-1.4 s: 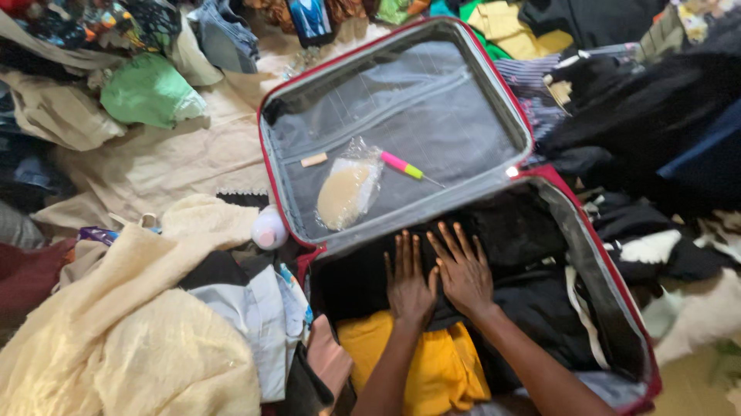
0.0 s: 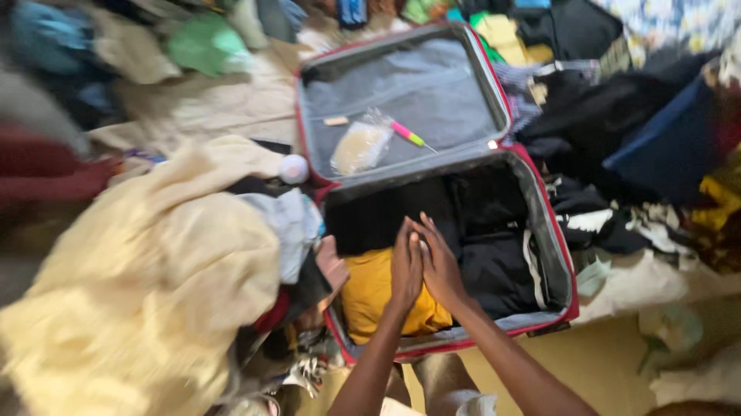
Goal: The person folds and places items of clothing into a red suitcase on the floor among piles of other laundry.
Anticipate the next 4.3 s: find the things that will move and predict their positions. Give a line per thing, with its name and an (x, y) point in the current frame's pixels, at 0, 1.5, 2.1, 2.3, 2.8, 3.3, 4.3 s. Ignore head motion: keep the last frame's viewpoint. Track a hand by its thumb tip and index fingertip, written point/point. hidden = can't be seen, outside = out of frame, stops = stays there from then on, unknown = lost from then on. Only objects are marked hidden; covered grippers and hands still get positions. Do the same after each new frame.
cream-colored dress: (150, 295) (217, 272) (261, 233) (235, 261) (249, 267) (283, 225) (263, 247)
left hand: (417, 238)/(406, 219) outside outside/(114, 394) outside outside (234, 401)/(217, 356) outside
right hand: (420, 245)/(417, 223) (196, 344)/(194, 301) (371, 274)/(381, 230) (344, 315)/(353, 276) (201, 348)/(192, 317) (349, 243)/(280, 195) (337, 354)/(323, 318)

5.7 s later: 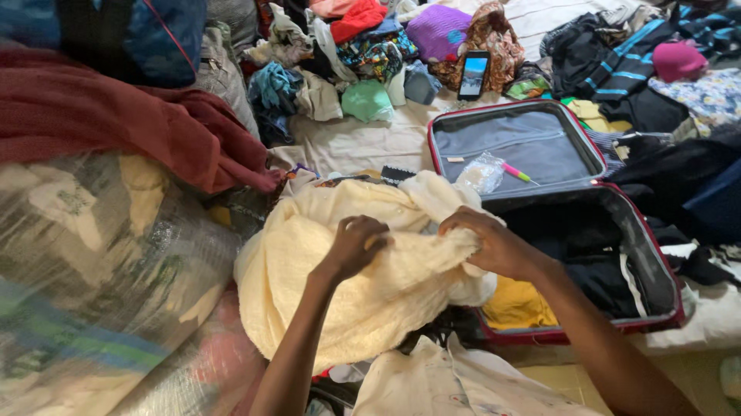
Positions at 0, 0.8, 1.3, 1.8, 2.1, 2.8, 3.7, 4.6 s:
cream-colored dress: (361, 266) (354, 274) (318, 286) (346, 290) (329, 288) (350, 235) (371, 226) (369, 246)
left hand: (388, 244)/(388, 233) (368, 307)/(365, 272) (176, 317)/(164, 279) (197, 281)/(201, 259) (143, 255)/(155, 239) (369, 279)/(363, 242) (364, 243)/(366, 235) (341, 285)/(346, 255)
right hand: (465, 259)/(445, 233) (457, 276)/(449, 261) (451, 257)/(443, 240) (445, 254)/(442, 235) (451, 243)/(450, 240) (421, 293)/(423, 249) (583, 195)/(602, 184) (485, 283)/(470, 260)

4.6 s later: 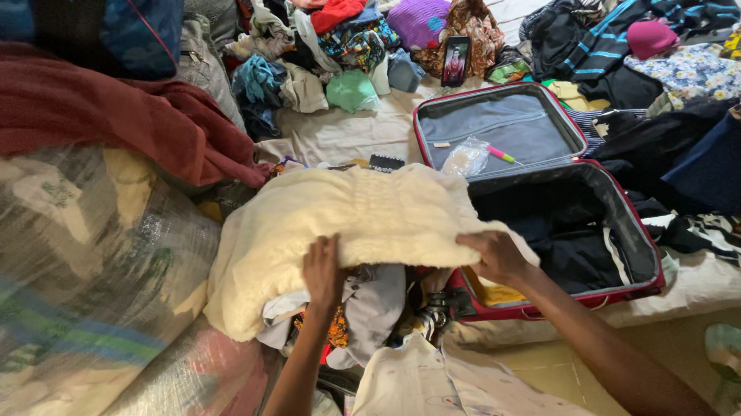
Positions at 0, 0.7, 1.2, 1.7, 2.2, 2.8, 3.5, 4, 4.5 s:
cream-colored dress: (359, 225) (337, 222) (326, 218) (331, 220) (337, 230) (336, 270) (336, 262) (346, 261) (353, 251)
left hand: (333, 266)/(336, 236) (285, 277)/(285, 257) (271, 275)/(266, 264) (306, 282)/(285, 256) (247, 310)/(232, 293) (224, 301)/(216, 271) (338, 236)/(327, 218) (358, 234)/(353, 224) (382, 225)/(380, 207)
right hand: (475, 257)/(459, 235) (410, 254)/(390, 240) (415, 221)/(417, 212) (416, 210)/(418, 214) (411, 266)/(397, 250) (410, 255)/(401, 235) (394, 248)/(401, 236) (433, 264)/(425, 235) (495, 219)/(484, 199)

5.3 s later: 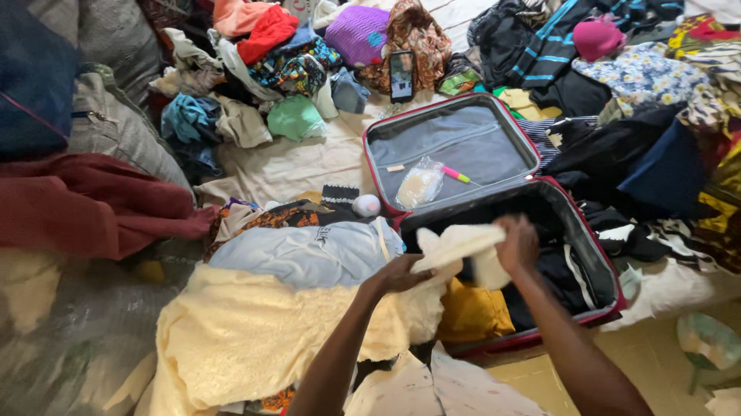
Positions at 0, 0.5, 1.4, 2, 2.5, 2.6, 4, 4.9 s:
cream-colored dress: (313, 324) (316, 312) (347, 284) (326, 304) (331, 305) (329, 306) (277, 323) (249, 344)
left hand: (431, 277)/(428, 263) (419, 235)/(411, 218) (366, 170)/(364, 155) (380, 272)/(360, 265) (389, 266)/(378, 254) (393, 267)/(381, 253) (231, 367)/(174, 351) (157, 345)/(129, 336)
right hand: (496, 239)/(491, 222) (472, 231)/(480, 231) (471, 278)/(461, 256) (460, 310)/(452, 300) (480, 292)/(468, 286) (488, 290)/(475, 283) (328, 305)/(323, 291) (257, 380)/(255, 359)

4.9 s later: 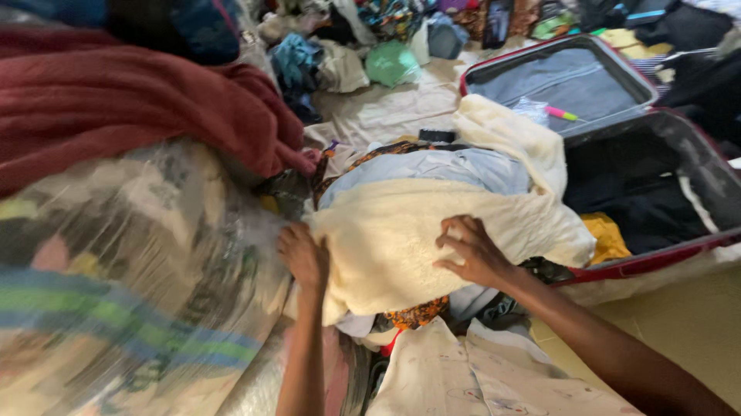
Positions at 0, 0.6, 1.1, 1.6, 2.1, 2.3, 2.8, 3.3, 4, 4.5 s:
cream-colored dress: (423, 237) (439, 230) (448, 234) (458, 234) (462, 227) (463, 224) (460, 229) (463, 233) (459, 226) (459, 228)
left hand: (328, 241)/(306, 230) (386, 293)/(382, 283) (400, 228)/(384, 211) (424, 248)/(411, 226) (416, 249)/(417, 233) (414, 227)/(414, 217) (454, 214)/(432, 190) (439, 204)/(427, 194) (351, 278)/(336, 251) (365, 276)/(346, 243)
right hand: (437, 265)/(439, 244) (450, 271)/(449, 259) (466, 231)/(463, 210) (508, 235)/(515, 211) (515, 236)/(518, 216) (532, 221)/(528, 201) (515, 221)/(514, 207) (512, 227)/(511, 207) (408, 259)/(407, 219) (411, 255)/(405, 234)

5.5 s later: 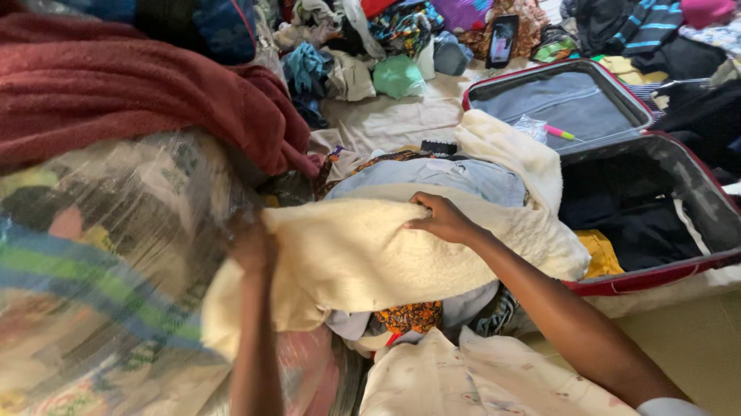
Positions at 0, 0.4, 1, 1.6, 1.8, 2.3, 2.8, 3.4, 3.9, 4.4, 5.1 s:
cream-colored dress: (399, 248) (422, 244) (423, 246) (427, 247) (431, 241) (460, 231) (449, 239) (476, 221) (476, 211) (475, 218) (487, 212)
left hand: (276, 235)/(264, 210) (352, 224)/(347, 207) (360, 199)/(354, 177) (366, 201)/(363, 193) (377, 198)/(373, 184) (476, 213)/(472, 192) (536, 217)/(502, 205) (571, 155)/(552, 157) (577, 150)/(557, 164) (548, 145)/(532, 165) (564, 147)/(563, 165)
right hand: (406, 228)/(409, 211) (415, 208)/(417, 206) (412, 198)/(418, 184) (422, 200)/(433, 187) (435, 208)/(446, 190) (545, 207)/(548, 197) (559, 209)/(562, 203) (567, 165)/(550, 173) (578, 151)/(549, 159) (601, 159)/(579, 163) (600, 138)/(581, 142)

